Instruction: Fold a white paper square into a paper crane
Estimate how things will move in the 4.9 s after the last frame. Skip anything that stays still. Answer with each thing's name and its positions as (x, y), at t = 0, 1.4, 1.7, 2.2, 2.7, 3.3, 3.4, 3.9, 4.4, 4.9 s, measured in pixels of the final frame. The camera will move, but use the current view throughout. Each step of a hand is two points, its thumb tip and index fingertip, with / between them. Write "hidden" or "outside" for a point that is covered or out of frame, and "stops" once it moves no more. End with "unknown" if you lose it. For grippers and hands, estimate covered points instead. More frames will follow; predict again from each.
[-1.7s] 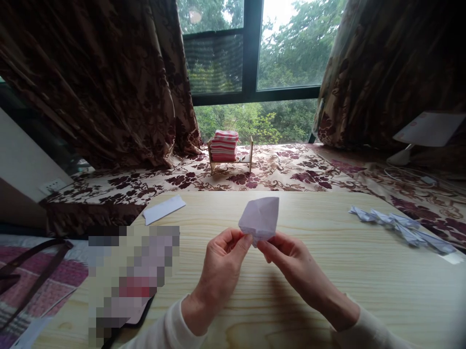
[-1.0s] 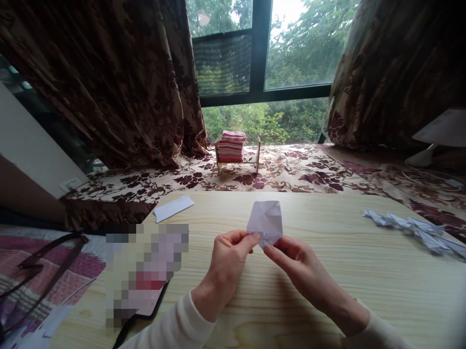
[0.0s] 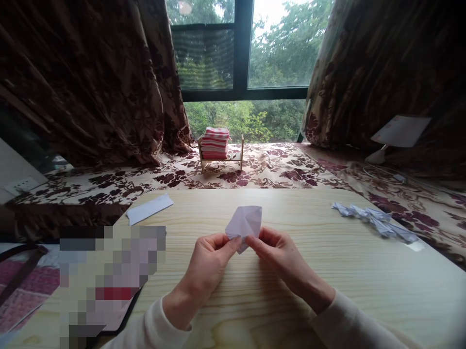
partly folded white origami paper: (245, 226) (253, 261) (250, 259) (248, 263) (253, 261) (250, 263) stops
left hand: (246, 238)/(247, 248) (238, 257)/(243, 241) (237, 260)/(243, 260) (238, 260)/(241, 261) (240, 262)/(246, 267) (241, 266)/(248, 264) stops
right hand: (245, 236)/(246, 246) (255, 242)/(253, 235) (256, 248)/(252, 252) (258, 258)/(251, 268) (256, 246)/(258, 251) (259, 256)/(256, 267) (258, 258)/(255, 268) (257, 264)/(251, 271) (255, 264)/(252, 273) (254, 265)/(252, 275)

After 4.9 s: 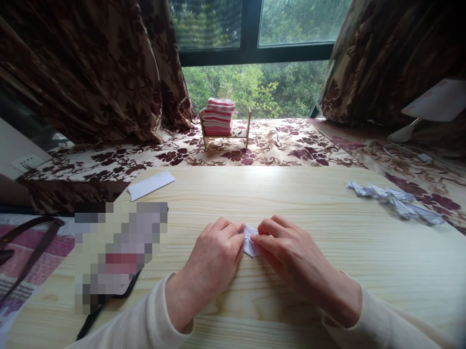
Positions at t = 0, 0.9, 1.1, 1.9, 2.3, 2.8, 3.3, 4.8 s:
partly folded white origami paper: (250, 240) (248, 240) (251, 243) (248, 241) (251, 243) (250, 239) (254, 239) (256, 228)
left hand: (246, 240)/(250, 239) (243, 241)/(247, 246) (246, 243)/(253, 238) (244, 242)/(246, 239) (244, 244)/(248, 237) (244, 243)/(248, 238) (245, 239)/(246, 237) (255, 218)/(254, 230)
right hand: (258, 242)/(255, 251) (255, 247)/(253, 255) (262, 257)/(247, 251) (260, 257)/(247, 252) (268, 249)/(259, 250) (289, 252)/(267, 248) (267, 224)/(269, 228) (260, 226)/(246, 218)

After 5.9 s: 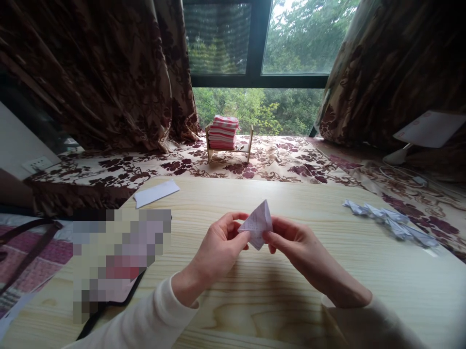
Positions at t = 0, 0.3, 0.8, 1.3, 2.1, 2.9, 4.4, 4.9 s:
partly folded white origami paper: (258, 225) (257, 227) (259, 231) (260, 226) (252, 234) (255, 237) (256, 239) (258, 240)
left hand: (255, 233)/(254, 220) (248, 232)/(255, 218) (249, 228)/(249, 219) (249, 237)/(255, 220) (242, 228)/(242, 242) (258, 262)/(260, 252) (259, 266)/(265, 250) (259, 265)/(264, 253)
right hand: (261, 233)/(254, 230) (261, 236)/(257, 234) (268, 237)/(264, 243) (261, 228)/(260, 236) (255, 235)/(258, 249) (263, 235)/(265, 242) (266, 235)/(272, 245) (269, 235)/(271, 242)

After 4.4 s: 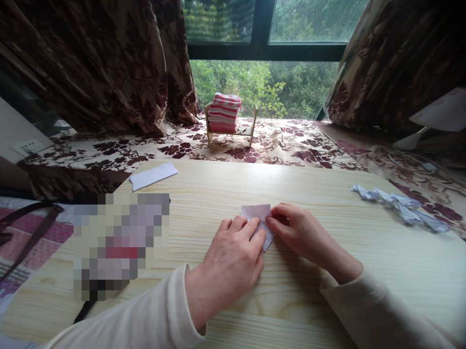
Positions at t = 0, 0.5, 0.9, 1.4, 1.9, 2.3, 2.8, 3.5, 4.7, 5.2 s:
partly folded white origami paper: (258, 223) (260, 224) (258, 223) (258, 224) (261, 222) (260, 222) (258, 225) (258, 226) (264, 235) (267, 237)
left hand: (261, 249)/(268, 234) (262, 248)/(267, 236) (263, 249)/(268, 235) (264, 248)/(269, 236) (264, 247)/(267, 233) (241, 213)/(240, 215) (249, 218)/(249, 223) (248, 219)/(247, 225) (257, 229)/(256, 230) (259, 229)/(259, 232)
right hand: (269, 219)/(276, 229) (272, 219)/(274, 226) (269, 224)/(268, 228) (268, 228)/(261, 229) (268, 221)/(272, 232) (270, 215)/(277, 229) (267, 222)/(271, 229) (268, 224)/(273, 230) (270, 219)/(258, 202) (267, 217)/(263, 222)

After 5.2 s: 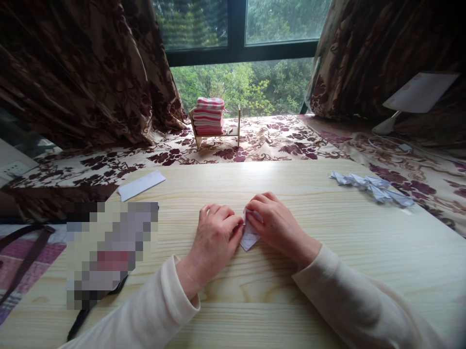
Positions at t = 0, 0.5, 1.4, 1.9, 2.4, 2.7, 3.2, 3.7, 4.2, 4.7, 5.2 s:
partly folded white origami paper: (250, 231) (247, 225) (246, 227) (245, 228) (246, 226) (247, 225) (248, 226) (248, 223) (250, 225) (245, 226) (247, 219)
left hand: (242, 225)/(243, 227) (236, 222)/(236, 227) (237, 224)/(240, 228) (238, 224)/(239, 228) (238, 223)/(240, 227) (237, 222)/(242, 224) (239, 223)/(243, 223) (246, 229)/(241, 227) (245, 221)/(245, 224) (239, 218)/(241, 224) (247, 236)/(258, 229)
right hand: (249, 213)/(246, 218) (254, 216)/(259, 224) (252, 220)/(248, 227) (254, 224)/(242, 227) (263, 227)/(249, 227) (257, 224)/(251, 224) (254, 222)/(256, 225) (255, 220)/(255, 225) (258, 220)/(251, 224) (253, 224)/(248, 231) (253, 221)/(249, 229)

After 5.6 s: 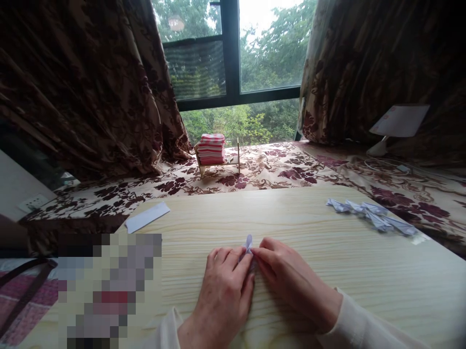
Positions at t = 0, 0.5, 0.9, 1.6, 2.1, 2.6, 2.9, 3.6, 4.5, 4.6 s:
left hand: (250, 274)/(258, 258) (252, 273)/(259, 258) (251, 274)/(257, 260) (251, 275)/(258, 258) (250, 276)/(257, 257) (250, 276)/(257, 256) (251, 275)/(256, 255) (242, 259)/(248, 252) (236, 263)/(240, 257) (244, 263)/(243, 255)
right hand: (257, 258)/(250, 265) (259, 258)/(253, 265) (257, 257)/(251, 264) (263, 262)/(255, 265) (265, 259)/(256, 259) (261, 247)/(246, 237) (253, 245)/(244, 247) (246, 245)/(252, 255) (251, 242)/(253, 255) (252, 245)/(251, 254)

